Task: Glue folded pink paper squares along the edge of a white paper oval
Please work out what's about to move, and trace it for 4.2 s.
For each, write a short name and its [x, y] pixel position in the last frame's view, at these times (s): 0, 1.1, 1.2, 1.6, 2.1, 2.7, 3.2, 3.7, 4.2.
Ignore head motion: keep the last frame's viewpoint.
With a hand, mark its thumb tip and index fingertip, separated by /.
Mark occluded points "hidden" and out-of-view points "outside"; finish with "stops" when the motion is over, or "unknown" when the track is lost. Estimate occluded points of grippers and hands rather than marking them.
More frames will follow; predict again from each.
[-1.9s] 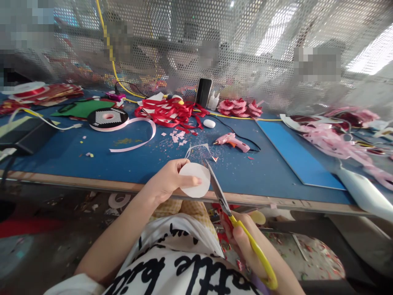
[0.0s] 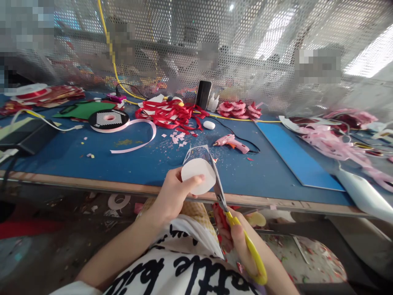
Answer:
white paper oval: [199, 176] [197, 177] [198, 179] [192, 168] [174, 164] stops
scissors with yellow and red handles: [229, 216] [229, 216] [231, 217] [235, 211] [247, 163] [216, 119] [224, 118] [234, 122] [238, 129]
bunch of red ribbons: [170, 115] [170, 115] [170, 115] [170, 115] [170, 115] [170, 115] [170, 115] [170, 115] [181, 113]
left hand: [206, 175]/[203, 175] [206, 177]/[204, 177] [206, 180]/[204, 181] [198, 169]/[194, 161] [182, 163]/[173, 145] [244, 209]/[267, 206] [178, 134]/[181, 137] [172, 120]/[173, 122] [177, 111]/[175, 107]
right hand: [234, 223]/[221, 230] [238, 224]/[225, 235] [240, 226]/[223, 232] [237, 222]/[231, 225] [238, 167]/[255, 173] [216, 121]/[226, 125] [225, 117]/[229, 119] [232, 125]/[235, 123] [237, 132]/[240, 131]

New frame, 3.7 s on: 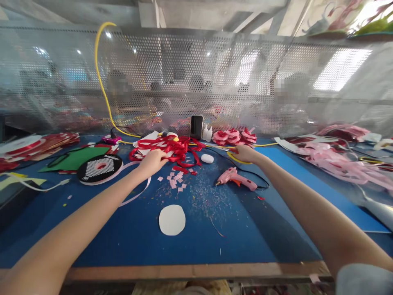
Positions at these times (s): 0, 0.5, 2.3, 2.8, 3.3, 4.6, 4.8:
bunch of red ribbons: [168, 150] [175, 149] hidden hidden [180, 153] [180, 150] [180, 149]
left hand: [166, 160]/[167, 161] [172, 148]/[169, 144] [152, 146]/[148, 144] [151, 145]/[147, 143] unknown
right hand: [230, 156]/[232, 154] [236, 163]/[238, 161] unknown

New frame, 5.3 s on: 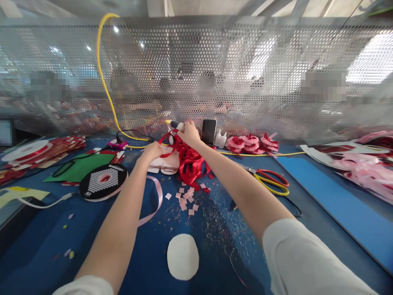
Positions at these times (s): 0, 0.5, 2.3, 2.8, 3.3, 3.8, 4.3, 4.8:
bunch of red ribbons: [190, 162] [190, 162] [196, 163] [178, 131] [185, 147] stops
white and yellow duck toy: [179, 126] [179, 117] [152, 144] [153, 147] [153, 148] [162, 143] [169, 153] [163, 156]
right hand: [179, 132]/[182, 127] [180, 122]/[182, 121] [194, 162]/[193, 157] [178, 125]/[179, 119] [164, 168]/[164, 153] [178, 165]/[171, 159] [229, 177]/[225, 178] unknown

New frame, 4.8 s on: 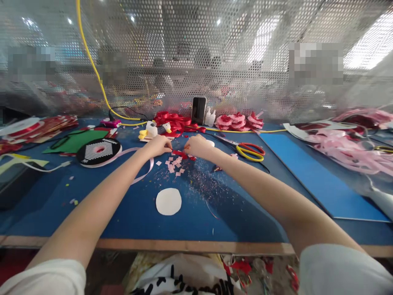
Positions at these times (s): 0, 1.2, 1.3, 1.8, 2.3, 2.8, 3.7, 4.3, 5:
white paper oval: [169, 202] [169, 202] [169, 202] [169, 202] [169, 202] [169, 202] [169, 202] [170, 202] [202, 197]
pink hot glue gun: [227, 162] [227, 162] [227, 162] [227, 162] [227, 162] [227, 162] [227, 162] [230, 161] [221, 143]
left hand: [171, 151]/[171, 152] [178, 151]/[180, 150] [180, 152]/[183, 151] [185, 156]/[187, 158] [186, 147]/[189, 144] [189, 154]/[191, 157] [163, 157]/[162, 158] [166, 215]/[169, 192] [191, 168]/[191, 168]

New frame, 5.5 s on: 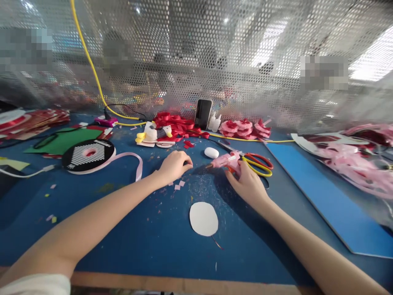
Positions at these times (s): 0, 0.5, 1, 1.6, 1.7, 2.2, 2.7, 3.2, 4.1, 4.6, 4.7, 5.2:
pink hot glue gun: [228, 161] [230, 160] [231, 164] [219, 172] [218, 172] [216, 173] [216, 172] [217, 171] [216, 170] [220, 171] stops
left hand: [191, 166]/[191, 167] [191, 165]/[195, 166] [204, 191]/[205, 187] [196, 186]/[197, 175] [195, 185]/[197, 175] [194, 187]/[197, 178] [195, 191]/[197, 191] [197, 191]/[197, 191] [198, 189]/[195, 193] [197, 188]/[193, 194] [197, 188]/[194, 193] [198, 193]/[194, 196]
right hand: [227, 171]/[233, 166] [229, 170]/[234, 167] [231, 172]/[238, 174] [222, 180]/[228, 179] [221, 179]/[227, 179] [221, 180]/[225, 177] [223, 180]/[226, 179] [225, 178]/[226, 176] [225, 171]/[228, 162] [248, 165]/[251, 166] [247, 162]/[251, 164] [208, 190]/[205, 197]

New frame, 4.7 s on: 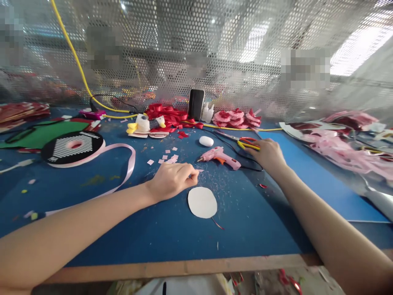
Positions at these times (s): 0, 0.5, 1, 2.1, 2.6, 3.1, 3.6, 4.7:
small pink paper square: [200, 171] [201, 172] [202, 174] [203, 174] [203, 173] [205, 175] [209, 172] [209, 174]
left hand: [196, 171]/[193, 177] [197, 176]/[193, 180] [199, 180]/[193, 183] [199, 170]/[197, 183] [198, 172]/[199, 181] [204, 174]/[205, 183] [207, 175]/[208, 173] [207, 176]/[206, 176]
right hand: [243, 147]/[246, 149] [207, 170]/[204, 180] [206, 173]/[206, 185] [205, 174]/[208, 185] [206, 177]/[203, 177] [208, 177]/[206, 177] [211, 175]/[210, 175] [212, 175]/[211, 177]

